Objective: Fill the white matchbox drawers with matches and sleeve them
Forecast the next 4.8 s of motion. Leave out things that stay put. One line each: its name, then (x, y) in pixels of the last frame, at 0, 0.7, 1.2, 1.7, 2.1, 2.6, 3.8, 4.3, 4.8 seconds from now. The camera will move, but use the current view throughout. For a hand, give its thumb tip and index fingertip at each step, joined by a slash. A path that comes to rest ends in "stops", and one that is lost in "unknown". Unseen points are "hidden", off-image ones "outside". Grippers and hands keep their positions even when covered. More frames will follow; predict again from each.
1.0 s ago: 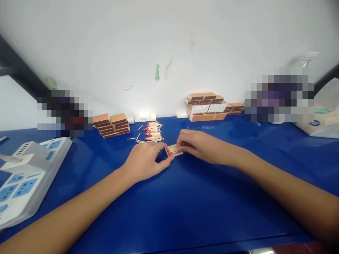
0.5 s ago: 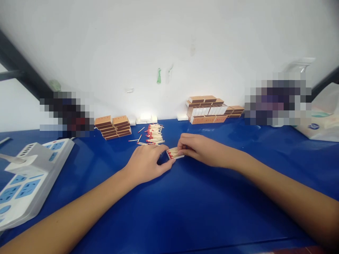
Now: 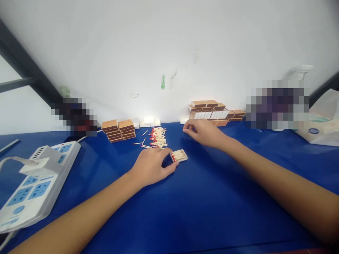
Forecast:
white matchbox drawer: (179, 156) (181, 156) (176, 145) (174, 142) hidden hidden hidden hidden hidden
brown matchbox sleeve: (238, 111) (235, 113) (251, 93) (184, 136) (173, 142) (155, 125) (126, 121) stops
white matchbox drawer: hidden hidden hidden hidden hidden hidden (151, 122) (165, 171) (176, 190)
left hand: (176, 163)/(172, 156) (178, 163)/(173, 156) (174, 153)/(169, 146) (172, 149)/(167, 141) (173, 150)/(165, 139) (153, 134)/(149, 125) (148, 140)/(144, 134) (166, 181)/(159, 173) (176, 204)/(170, 187)
right hand: (185, 131)/(186, 133) (238, 111)/(239, 119) (255, 95)/(255, 97) (186, 131)/(190, 139) (182, 141)/(178, 146) (184, 144)/(177, 128) (156, 124)/(156, 125) (163, 167)/(169, 171) (159, 153)/(164, 152)

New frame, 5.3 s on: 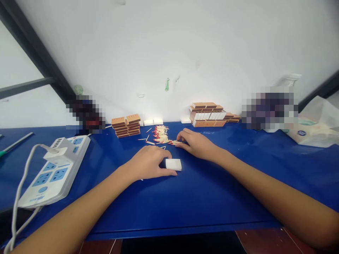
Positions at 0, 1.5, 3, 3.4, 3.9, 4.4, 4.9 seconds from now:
white matchbox drawer: (173, 164) (171, 156) stops
bunch of red-tipped matches: (175, 143) (178, 145) (178, 146) (179, 146) (173, 152) (173, 155) (172, 156)
left hand: (177, 174)/(170, 164) (171, 162)/(165, 156) (170, 161)/(165, 155) (170, 161)/(165, 155) (171, 162)/(164, 157) stops
right hand: (176, 144)/(178, 143) (179, 144)/(183, 146) (181, 146)/(184, 148) (183, 144)/(185, 148) (180, 150)/(179, 152) (180, 152)/(180, 152) (179, 153)/(181, 155)

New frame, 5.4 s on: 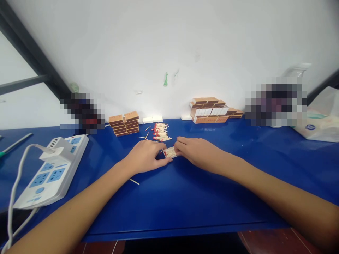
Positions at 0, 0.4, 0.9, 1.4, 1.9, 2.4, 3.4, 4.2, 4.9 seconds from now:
left hand: (171, 159)/(162, 156) (171, 159)/(163, 155) (171, 159)/(165, 154) (171, 160)/(164, 154) (171, 160)/(164, 155) (170, 160)/(165, 155) (171, 160)/(166, 154) (170, 159)/(165, 153) (168, 154)/(163, 148)

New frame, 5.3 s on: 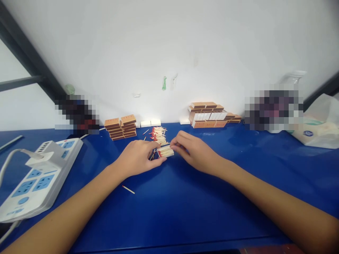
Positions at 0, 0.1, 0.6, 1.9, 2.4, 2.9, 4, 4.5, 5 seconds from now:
white matchbox drawer: (166, 152) (161, 146) (156, 140) (157, 143) (159, 146) (166, 152) (158, 145) (160, 150) (166, 159)
red-tipped match: (129, 190) (129, 190) (129, 190) (129, 190) (129, 190) (129, 190) (129, 190) (157, 155) hidden
red-tipped match: hidden hidden (158, 165) (158, 165) (165, 154) (165, 145) hidden hidden hidden
red-tipped match: hidden hidden (161, 159) (162, 161) (166, 163) (166, 163) hidden hidden hidden
left hand: (164, 158)/(160, 151) (160, 152)/(155, 146) (155, 146)/(149, 141) (154, 149)/(149, 142) (158, 152)/(153, 146) (164, 158)/(161, 149) (156, 150)/(153, 142) (159, 158)/(155, 153) (164, 166)/(160, 160)
right hand: (173, 148)/(172, 151) (173, 146)/(170, 147) (167, 153)/(170, 156) (166, 163)/(160, 161) (168, 151)/(169, 157) (170, 143)/(169, 143) (149, 172)/(151, 172) (161, 155)/(163, 156) (165, 146)/(167, 145)

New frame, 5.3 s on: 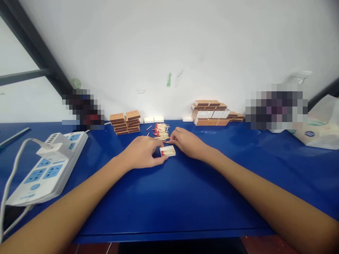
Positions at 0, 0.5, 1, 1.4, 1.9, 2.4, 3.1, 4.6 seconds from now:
white matchbox drawer: (168, 151) (166, 150) (174, 162) (169, 153) (167, 151) (167, 151) (166, 149) (165, 148)
small bunch of red-tipped matches: hidden hidden (162, 139) (167, 141) (169, 141) (171, 141) stops
left hand: (166, 157)/(159, 154) (165, 154)/(159, 152) (171, 166)/(165, 162) (167, 159)/(162, 155) (165, 156)/(159, 152) (165, 156)/(159, 153) (165, 153)/(160, 150) (164, 153)/(158, 150)
right hand: (170, 140)/(172, 142) (167, 148)/(169, 149) (165, 141)/(164, 139) (170, 139)/(172, 140) (175, 138)/(176, 140) (174, 138)/(175, 140) (179, 131)/(174, 131) (177, 140)/(179, 142)

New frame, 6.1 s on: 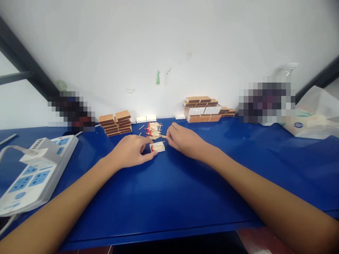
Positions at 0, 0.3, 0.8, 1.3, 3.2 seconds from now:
white matchbox drawer: (157, 147) (157, 147) (158, 148) (154, 140) (157, 140)
small bunch of red-tipped matches: (164, 137) (158, 145) (158, 148) hidden hidden
left hand: (156, 153)/(152, 150) (156, 153)/(151, 150) (156, 154)/(154, 149) (152, 146)/(148, 141) (156, 145)/(152, 140)
right hand: (170, 137)/(170, 139) (162, 145)/(163, 146) (163, 146)/(163, 148) (167, 141)/(168, 143) unknown

